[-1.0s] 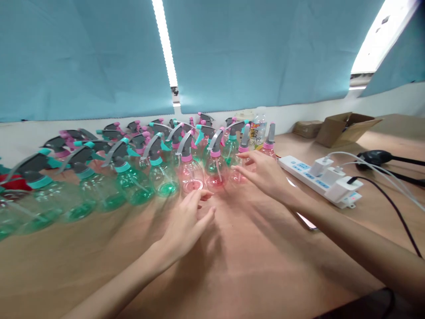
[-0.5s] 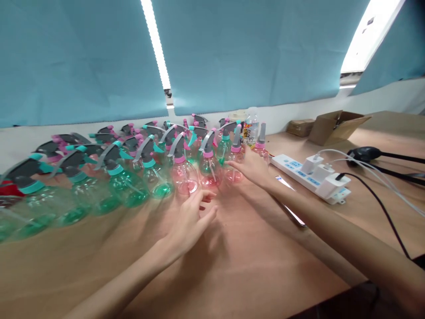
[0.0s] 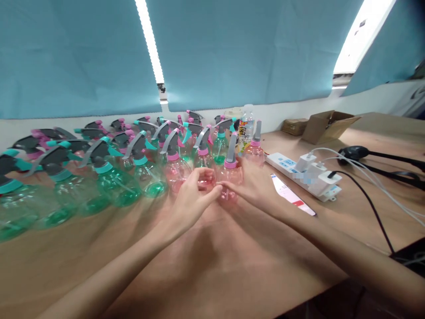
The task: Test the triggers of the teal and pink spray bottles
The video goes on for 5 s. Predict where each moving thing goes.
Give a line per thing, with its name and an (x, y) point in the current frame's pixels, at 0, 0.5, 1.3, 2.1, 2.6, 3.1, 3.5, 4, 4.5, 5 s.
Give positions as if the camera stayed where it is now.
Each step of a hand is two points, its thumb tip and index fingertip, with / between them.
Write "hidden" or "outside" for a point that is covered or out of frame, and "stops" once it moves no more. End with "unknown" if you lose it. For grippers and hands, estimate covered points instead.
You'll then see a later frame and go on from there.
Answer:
pink spray bottle with gray trigger: (230, 175) (195, 203) (173, 210) (169, 210) (172, 207) (172, 207) (172, 207) (171, 207) (170, 208) (172, 205)
left hand: (220, 186)/(214, 175) (214, 187)/(206, 165) (181, 195)/(191, 176) (175, 196)/(172, 195) (177, 195)/(183, 189) (178, 195)/(181, 192) (178, 195)/(181, 194) (182, 191)/(182, 193) (180, 192)/(176, 195) (181, 188)/(185, 176)

